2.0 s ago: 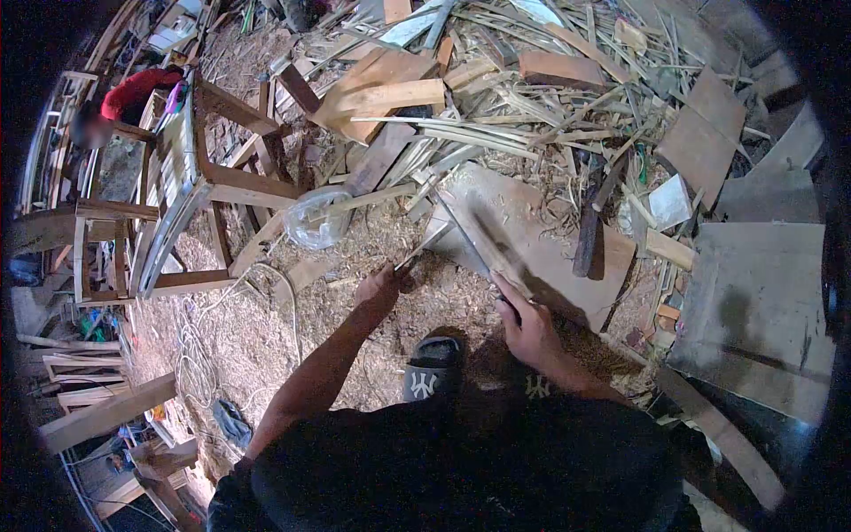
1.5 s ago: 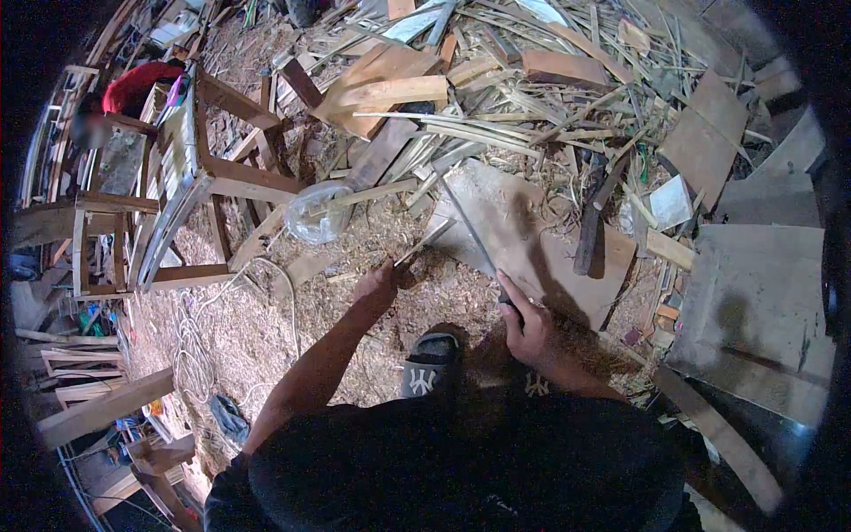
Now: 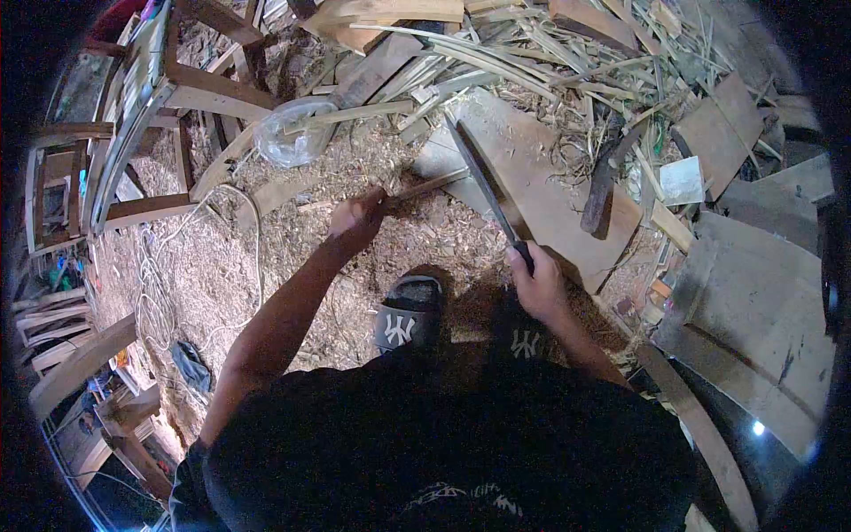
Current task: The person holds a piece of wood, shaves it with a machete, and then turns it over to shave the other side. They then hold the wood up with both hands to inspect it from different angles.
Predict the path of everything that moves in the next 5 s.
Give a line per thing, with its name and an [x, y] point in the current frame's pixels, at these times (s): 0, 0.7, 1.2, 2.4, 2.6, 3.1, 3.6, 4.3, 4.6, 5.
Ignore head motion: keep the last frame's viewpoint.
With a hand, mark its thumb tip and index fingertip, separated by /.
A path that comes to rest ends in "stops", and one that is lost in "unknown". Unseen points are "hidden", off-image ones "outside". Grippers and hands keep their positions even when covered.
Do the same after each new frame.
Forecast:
machete with black handle: [493, 202] [485, 205] [493, 201] [492, 199] [482, 210] [483, 210] [482, 205] [499, 154] [496, 144] [503, 163]
thin wood strip: [422, 188] [415, 179] [416, 178] [414, 178] [413, 180] [412, 181] [411, 180] [398, 162] [366, 148] [238, 124]
left hand: [387, 202]/[383, 198] [386, 199]/[382, 191] [381, 200]/[381, 189] [377, 200]/[376, 193] [382, 201]/[378, 194] [379, 201]/[377, 195] [382, 200]/[374, 201] [369, 183]/[366, 179] [329, 173]/[333, 164] [219, 158]/[225, 150]
right hand: [515, 245]/[520, 252] [508, 246]/[509, 255] [513, 244]/[517, 250] [508, 243]/[513, 252] [503, 249]/[507, 256] [505, 245]/[509, 248] [499, 249]/[505, 254] [515, 213]/[530, 203] [518, 189]/[529, 165] [275, 95]/[251, 52]

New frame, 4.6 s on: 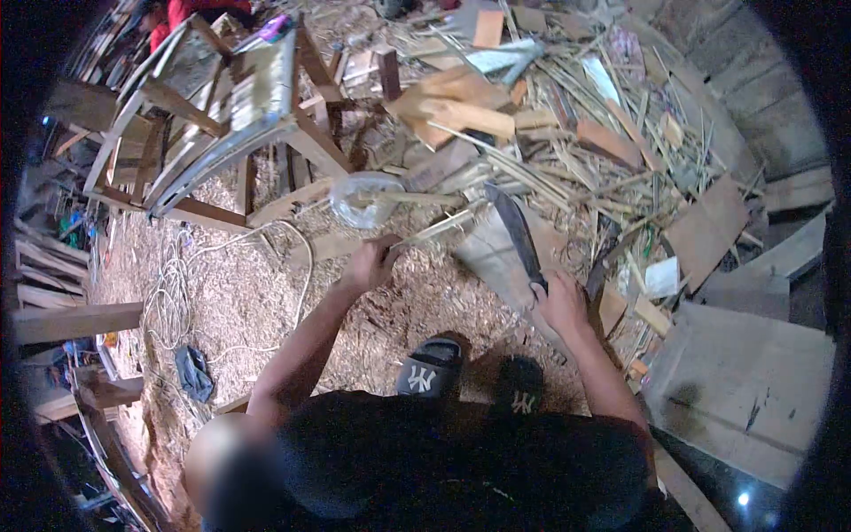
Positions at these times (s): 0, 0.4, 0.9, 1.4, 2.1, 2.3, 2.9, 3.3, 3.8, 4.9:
thin wood strip: [431, 231] [364, 190] [380, 103] hidden hidden hidden hidden hidden hidden hidden
left hand: [399, 243]/[402, 237] [332, 207]/[332, 201] [311, 130]/[314, 133] unknown
right hand: [535, 280]/[545, 263] [411, 186]/[397, 145] [441, 81]/[430, 75] unknown

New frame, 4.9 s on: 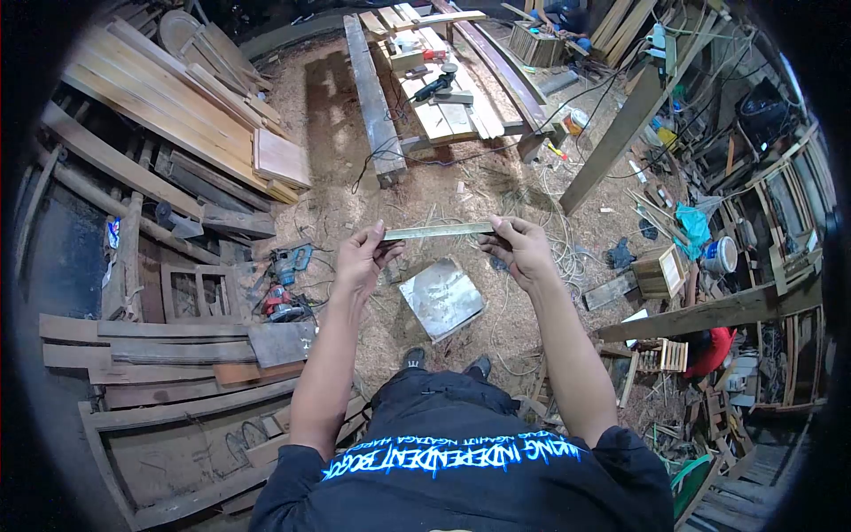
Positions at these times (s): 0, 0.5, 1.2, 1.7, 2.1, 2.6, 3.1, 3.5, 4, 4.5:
thin wood strip: [437, 230] [437, 225] [438, 215] [435, 215] [437, 215] [431, 221] [408, 216] [396, 223] [394, 225] [398, 230]
left hand: [379, 221]/[388, 228] [369, 214]/[388, 222] [382, 211]/[388, 206] [396, 211]/[390, 220] [398, 215]/[388, 224] [386, 217]/[383, 222] [351, 204]/[360, 207] [340, 209]/[350, 212] [344, 212]/[351, 206] [355, 215]/[354, 219]
right hand: [496, 215]/[489, 219] [502, 208]/[489, 212] [492, 209]/[485, 203] [477, 215]/[487, 215] [478, 211]/[488, 210] [472, 219]/[474, 223] [465, 206]/[462, 207] [454, 213]/[448, 219] [442, 231]/[441, 220] [447, 237]/[447, 234]

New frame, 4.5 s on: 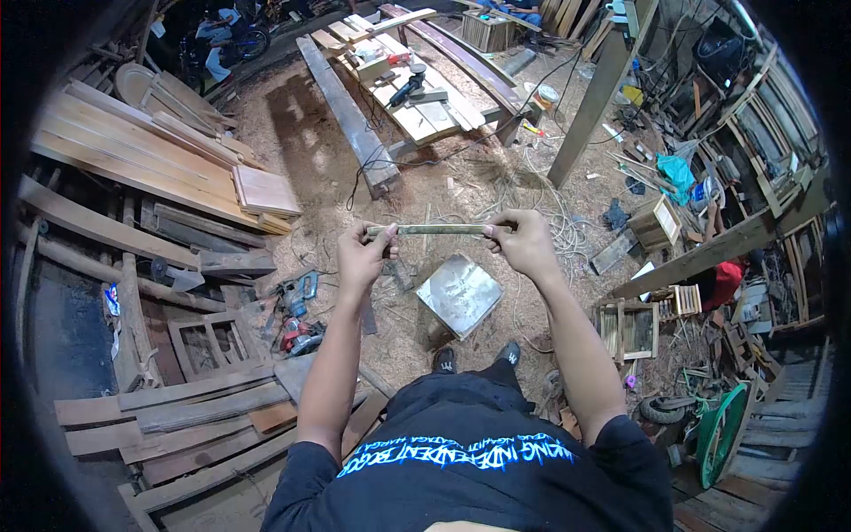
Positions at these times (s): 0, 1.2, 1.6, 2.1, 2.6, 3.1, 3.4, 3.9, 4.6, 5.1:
thin wood strip: [440, 229] [523, 265] [608, 338] [641, 446] [634, 488] [598, 498] [575, 493] [530, 439] [519, 416] [519, 404]
left hand: [392, 222]/[389, 227] [472, 242]/[473, 238] [584, 308]/[588, 293] [645, 417]/[642, 411] [675, 443]/[655, 445] [641, 435]/[633, 431] [606, 438]/[599, 433] [538, 425]/[538, 422] [524, 398]/[521, 397] [519, 390]/[520, 388]
right hand: [491, 225]/[488, 223] [573, 274]/[572, 271] [635, 364]/[640, 356] [641, 475]/[640, 474] [624, 524]/[623, 522] outside/[580, 531] [563, 520]/[561, 519] [525, 457]/[524, 456] [516, 433]/[516, 432] [496, 430]/[503, 437]

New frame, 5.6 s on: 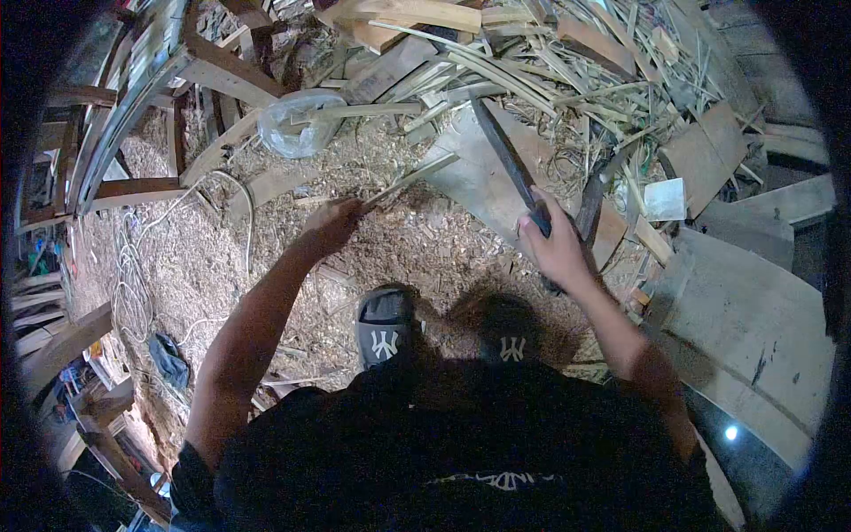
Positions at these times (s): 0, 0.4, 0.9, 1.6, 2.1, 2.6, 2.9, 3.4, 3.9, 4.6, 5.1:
machete with black handle: [516, 173] [494, 207] [491, 192] [484, 199] [494, 195] [503, 184] [496, 191] [493, 195] [485, 201] [516, 185] [520, 177]
thin wood strip: [406, 181] [408, 184] [407, 182] [405, 183] [404, 183] [403, 182] [404, 183] [405, 184] [405, 184] [400, 185] [380, 160]
left hand: [363, 212]/[362, 201] [360, 216]/[361, 210] [361, 217]/[362, 208] [359, 214]/[362, 202] [357, 216]/[359, 207] [356, 217]/[359, 208] [357, 214]/[359, 204] [358, 218]/[363, 205] [353, 215]/[360, 207] [357, 209]/[358, 204] [334, 171]/[332, 165]
right hand: [527, 218]/[537, 186] [514, 257]/[516, 222] [517, 247]/[514, 211] [508, 250]/[503, 214] [516, 246]/[515, 207] [517, 251]/[517, 215] [518, 246]/[520, 208] [509, 252]/[507, 215] [510, 250]/[507, 216] [532, 236]/[535, 200] [538, 230]/[543, 193]

